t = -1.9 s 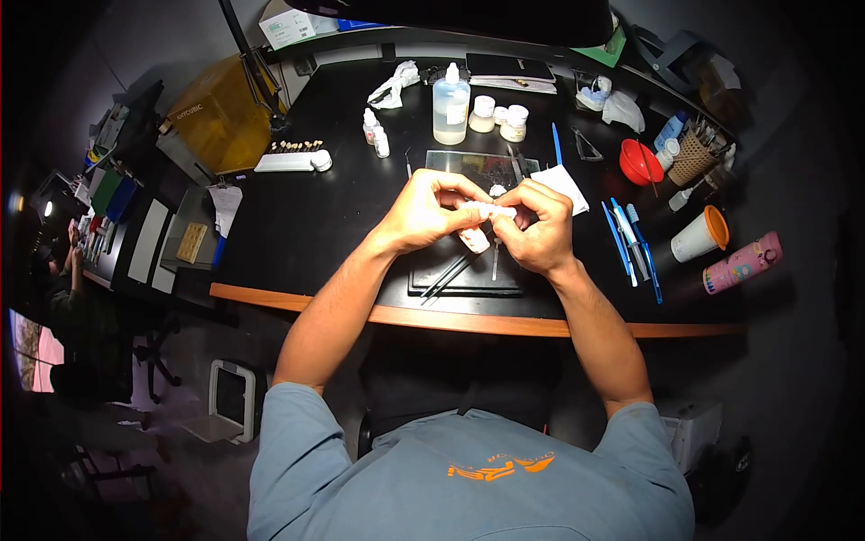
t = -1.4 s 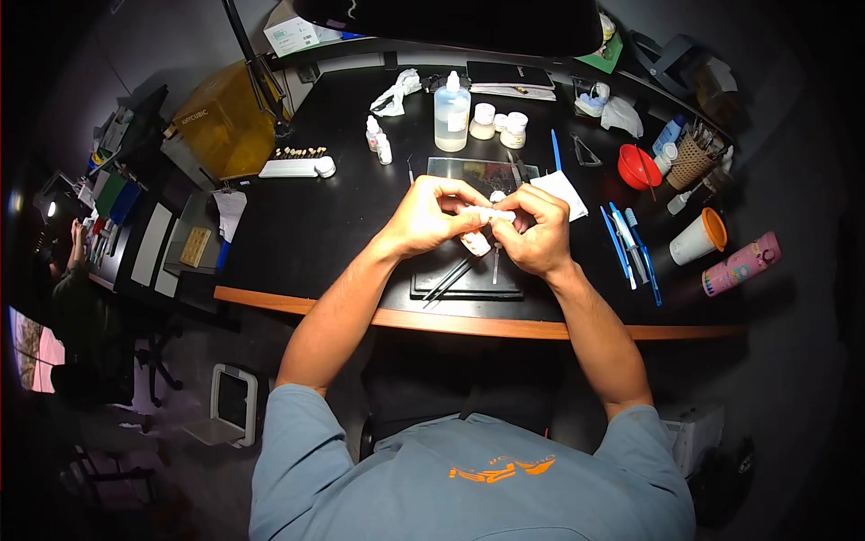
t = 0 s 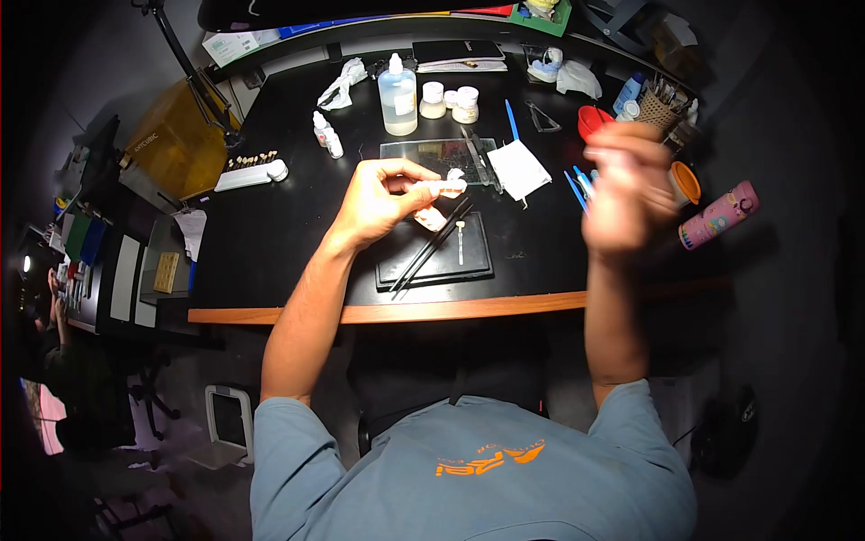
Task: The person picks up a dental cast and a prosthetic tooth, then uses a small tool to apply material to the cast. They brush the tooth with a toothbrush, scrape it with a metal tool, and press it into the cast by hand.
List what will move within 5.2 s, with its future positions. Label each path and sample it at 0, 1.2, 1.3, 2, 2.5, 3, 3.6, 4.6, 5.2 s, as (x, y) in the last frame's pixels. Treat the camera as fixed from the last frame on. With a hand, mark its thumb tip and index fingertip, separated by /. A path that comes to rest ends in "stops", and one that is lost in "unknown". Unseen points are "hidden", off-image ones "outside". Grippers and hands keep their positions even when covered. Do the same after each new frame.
pinkish horseshoe-shaped dental cast: (432, 200) (437, 203) (438, 207) (442, 210) (455, 202) (464, 208) (458, 201) (469, 201) (469, 198)
left hand: (434, 190)/(437, 180) (442, 192)/(442, 183) (440, 196)/(441, 186) (446, 197)/(448, 189) (459, 191)/(461, 182) (457, 198)/(459, 186) (439, 165)/(449, 179) (461, 202)/(467, 184) (455, 200)/(464, 172)

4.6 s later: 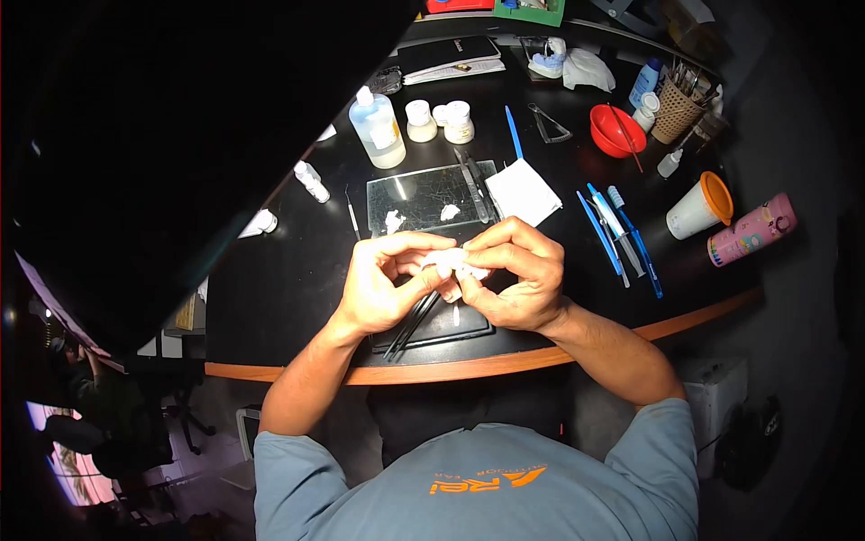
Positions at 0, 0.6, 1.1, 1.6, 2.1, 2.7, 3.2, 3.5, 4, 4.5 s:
pinkish horseshoe-shaped dental cast: (454, 269) (455, 263) (454, 260) (447, 259) (446, 263) (449, 264) (446, 280) (443, 278) (328, 245) (326, 264)
small white prosthetic tooth: hidden hidden hidden hidden hidden hidden (449, 260) (443, 256) (461, 226) (454, 241)
left hand: (446, 269)/(453, 244) (436, 272)/(446, 232) (444, 270)/(446, 222) (444, 268)/(422, 217) (448, 271)/(423, 224) (441, 262)/(444, 235) (440, 262)/(443, 255) (438, 259)/(442, 255) (325, 231)/(329, 228) (321, 257)/(321, 249)
right hand: (463, 273)/(467, 260) (473, 250)/(475, 252) (468, 249)/(471, 236) (460, 262)/(458, 232) (462, 263)/(457, 241) (457, 244)/(457, 234) (454, 262)/(458, 256) (453, 260)/(457, 253) (463, 234)/(465, 224) (460, 246)/(462, 223)

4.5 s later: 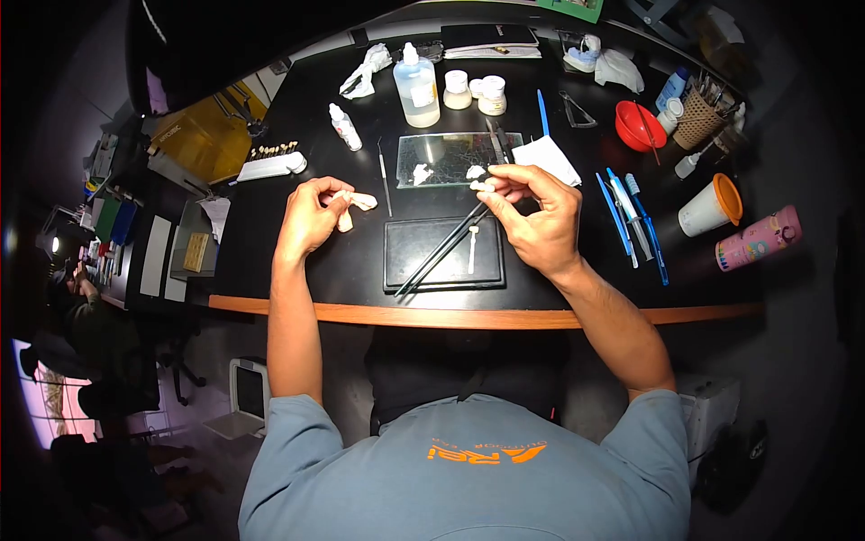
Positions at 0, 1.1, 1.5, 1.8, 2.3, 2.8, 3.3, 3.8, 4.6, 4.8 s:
small white prosthetic tooth: (480, 187) (453, 182) (449, 177) (452, 178) (424, 150) (310, 108) (337, 111) (348, 114) (450, 173) (450, 173)
thin metal dental scraping tool: (384, 180) (384, 180) (384, 180) (384, 180) (384, 180) (384, 180) (382, 192) (364, 164) (520, 221) (498, 237)
left hand: (346, 198)/(347, 192) (447, 182)/(447, 151) (445, 179)/(449, 146) (446, 179)/(450, 146) (416, 151)/(412, 124) (306, 111)/(284, 96) (333, 119)/(312, 90) (342, 121)/(327, 94) (442, 181)/(434, 137) (443, 181)/(432, 140)
right hand: (485, 193)/(490, 170) (524, 158)/(522, 152) (624, 146)/(624, 142) (635, 199)/(635, 198) (590, 178)/(589, 174) (516, 141)/(514, 137) (387, 180)/(379, 175) (393, 157)/(368, 148) (485, 186)/(497, 183) (474, 200)/(487, 202)

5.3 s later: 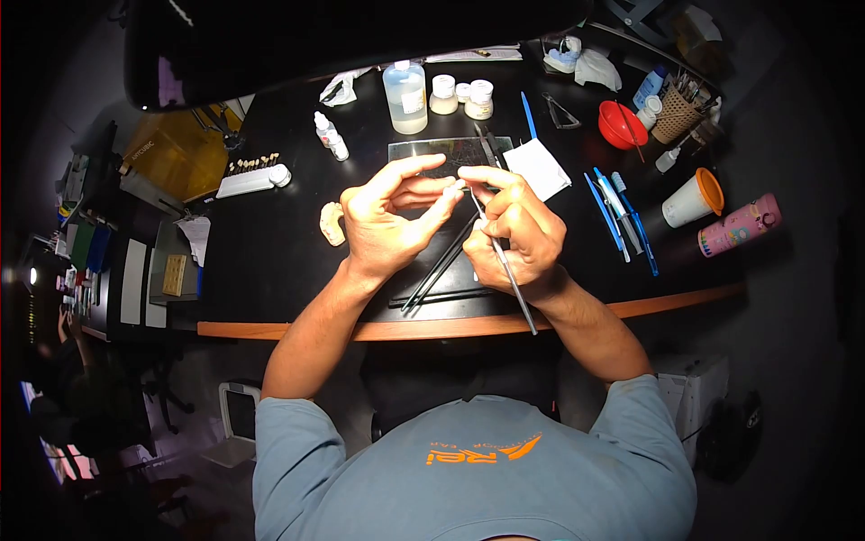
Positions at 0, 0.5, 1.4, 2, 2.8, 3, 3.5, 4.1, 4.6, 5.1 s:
thin metal dental scraping tool: (503, 260) (497, 261) (505, 263) (506, 265) (508, 265) (506, 261) (509, 266) (508, 264) (512, 262) (598, 231)
right hand: (482, 218)/(498, 229) (475, 217)/(491, 231) (475, 222)/(499, 237) (480, 222)/(502, 236) (479, 222)/(497, 232) (481, 221)/(499, 234) (478, 223)/(496, 232) (479, 223)/(497, 233) (484, 221)/(500, 231) (559, 191)/(570, 201)

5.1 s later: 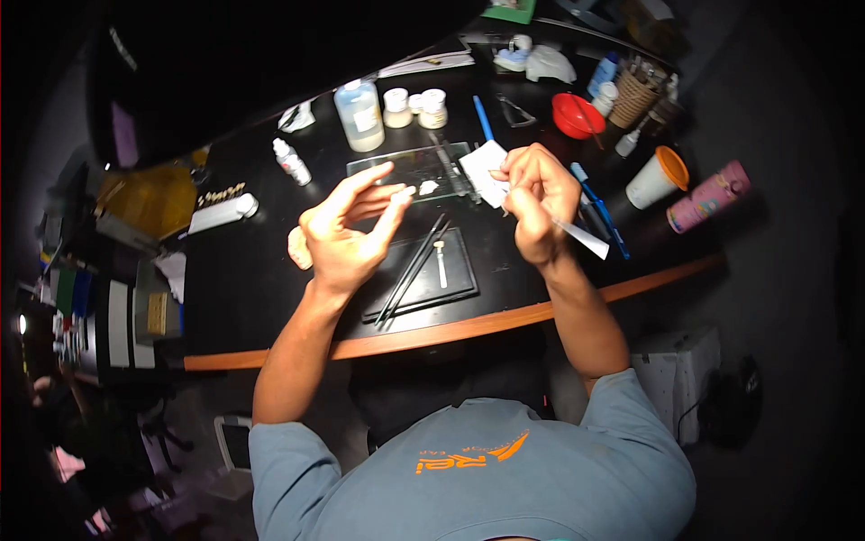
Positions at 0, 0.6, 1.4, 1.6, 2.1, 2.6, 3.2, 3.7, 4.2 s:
small white prosthetic tooth: (408, 192) (407, 195) (415, 201) (417, 202) (419, 202) (420, 204) (427, 210) (420, 200) (417, 195)
thin metal dental scraping tool: (557, 223) (547, 244) (537, 240) stops
blue toothbrush with white bristles: (603, 211) (603, 211) (603, 211) (603, 211) (606, 223) (603, 216) (483, 208) (440, 204) (449, 192)
left hand: (403, 199)/(389, 164) (405, 200)/(406, 176) (408, 207)/(405, 176) (408, 208)/(404, 176) (411, 211)/(404, 175) (414, 211)/(405, 171) (419, 219)/(412, 177) (426, 215)/(413, 182) (418, 211)/(409, 175)
right hand: (512, 189)/(524, 197) (545, 243)/(556, 241) (584, 203)/(589, 206) (598, 207)/(603, 208) (598, 205)/(603, 207) (604, 204)/(604, 204) (450, 207)/(452, 205) (428, 197)/(426, 202) (442, 179)/(429, 186)

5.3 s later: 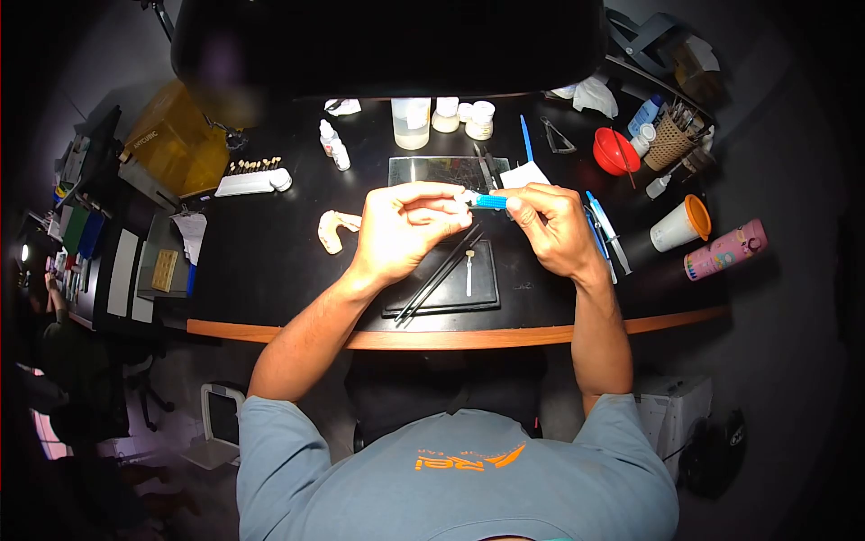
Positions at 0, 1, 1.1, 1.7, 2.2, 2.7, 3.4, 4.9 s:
small white prosthetic tooth: (465, 200) (464, 197) (462, 199) (461, 199) (461, 202) (441, 186) (429, 184) (441, 190)
blue toothbrush with white bristles: (526, 206) (500, 211) (513, 209) (525, 206) (518, 210) (559, 212) (549, 281) (541, 277)
left hand: (460, 222)/(460, 190) (459, 222)/(459, 191) (457, 221)/(457, 191) (458, 218)/(454, 188) (462, 222)/(459, 188) (442, 201)/(437, 172) (428, 190)/(431, 170) (444, 206)/(439, 177)
right hand: (506, 204)/(499, 198) (477, 210)/(473, 208) (491, 205)/(488, 204) (507, 197)/(504, 196) (498, 205)/(504, 213) (543, 199)/(544, 206) (537, 280)/(541, 272) (582, 264)/(584, 266)

